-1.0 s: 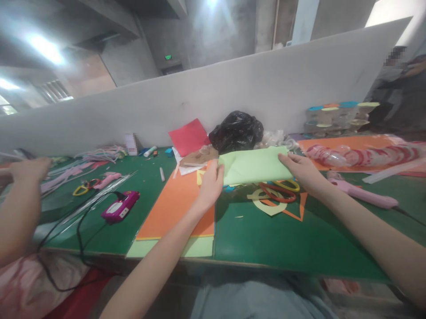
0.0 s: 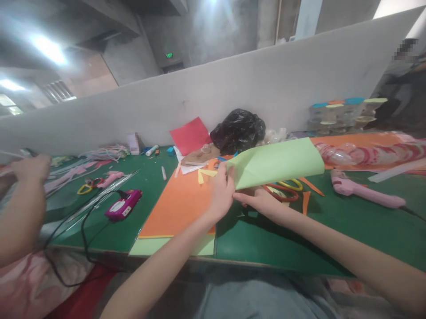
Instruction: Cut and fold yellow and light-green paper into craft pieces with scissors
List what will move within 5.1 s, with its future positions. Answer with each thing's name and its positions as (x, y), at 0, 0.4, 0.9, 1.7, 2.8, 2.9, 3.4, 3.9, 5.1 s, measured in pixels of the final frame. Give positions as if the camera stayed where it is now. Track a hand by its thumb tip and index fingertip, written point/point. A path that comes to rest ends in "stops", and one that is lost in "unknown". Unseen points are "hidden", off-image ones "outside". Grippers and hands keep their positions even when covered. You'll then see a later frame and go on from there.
light-green paper sheet: (276, 163) (277, 164) (281, 160) (286, 162) (272, 155) (277, 151) (269, 143) (255, 142) (228, 167)
left hand: (232, 167)/(234, 171) (232, 169)/(235, 170) (233, 168)/(237, 168) (235, 172)/(239, 169) (231, 164)/(230, 161) (236, 164)/(233, 164) (238, 170)/(232, 178) (232, 166)/(227, 177) (239, 181)/(240, 183)
right hand: (231, 196)/(240, 201) (234, 190)/(246, 204) (238, 190)/(250, 200) (239, 188)/(248, 200) (243, 180)/(258, 191) (247, 176)/(261, 185) (259, 165)/(276, 174) (284, 148)/(291, 157) (258, 164)/(251, 167)

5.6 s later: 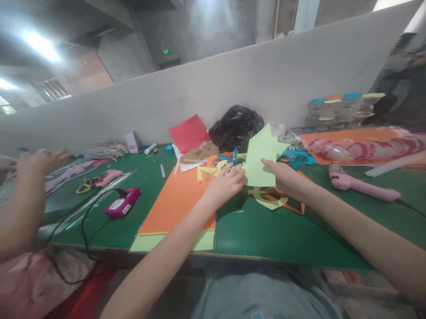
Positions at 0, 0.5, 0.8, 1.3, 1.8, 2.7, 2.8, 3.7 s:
light-green paper sheet: (262, 159) (261, 156) (265, 156) (270, 155) (265, 164) (246, 153) (247, 149) (216, 146)
left hand: (238, 182)/(243, 182) (253, 189)/(247, 165) (251, 186)/(248, 163) (231, 178)/(240, 160) (227, 165)/(228, 164) (235, 167)/(238, 160) (229, 166)/(233, 160) (210, 164)/(212, 161)
right hand: (258, 159)/(255, 169) (258, 160)/(264, 173) (256, 160)/(276, 178) (264, 158)/(285, 173) (256, 176)/(277, 185) (263, 160)/(259, 155) (266, 156)/(263, 151) (271, 181)/(278, 181)

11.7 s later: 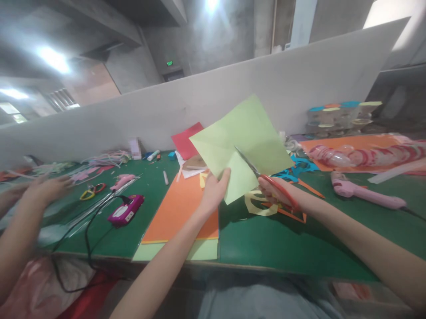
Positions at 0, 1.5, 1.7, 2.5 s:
light-green paper sheet: (238, 147) (244, 152) (243, 151) (247, 159)
left hand: (228, 168)/(227, 163) (235, 173)/(234, 166) (235, 173)/(235, 166) (241, 176)/(242, 170)

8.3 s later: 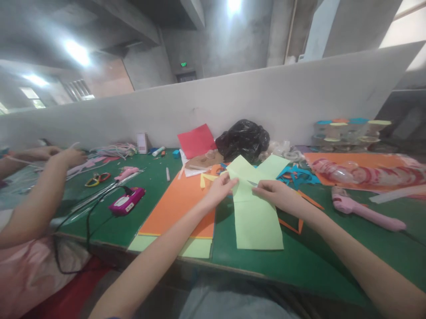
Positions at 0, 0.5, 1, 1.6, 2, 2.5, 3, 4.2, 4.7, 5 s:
light-green paper sheet: (257, 214) (256, 218) (263, 215) (252, 180) (235, 157) (230, 151) (226, 148) (234, 152) stops
red-handled scissors: (253, 183) (253, 183) (253, 183) (253, 183) (268, 195) (268, 192) (264, 191) hidden hidden hidden
left hand: (241, 179)/(239, 179) (234, 177)/(232, 178) (237, 195)/(246, 185) (227, 178)/(228, 179) (228, 173)/(227, 170) (227, 172)/(227, 173) (227, 168)/(224, 170) (234, 171)/(235, 181) stops
right hand: (250, 189)/(265, 197) (250, 193)/(263, 201) (258, 194)/(252, 194) (275, 180)/(271, 175) (275, 196)/(281, 194) (272, 192)/(278, 191) (258, 198)/(270, 199) unknown

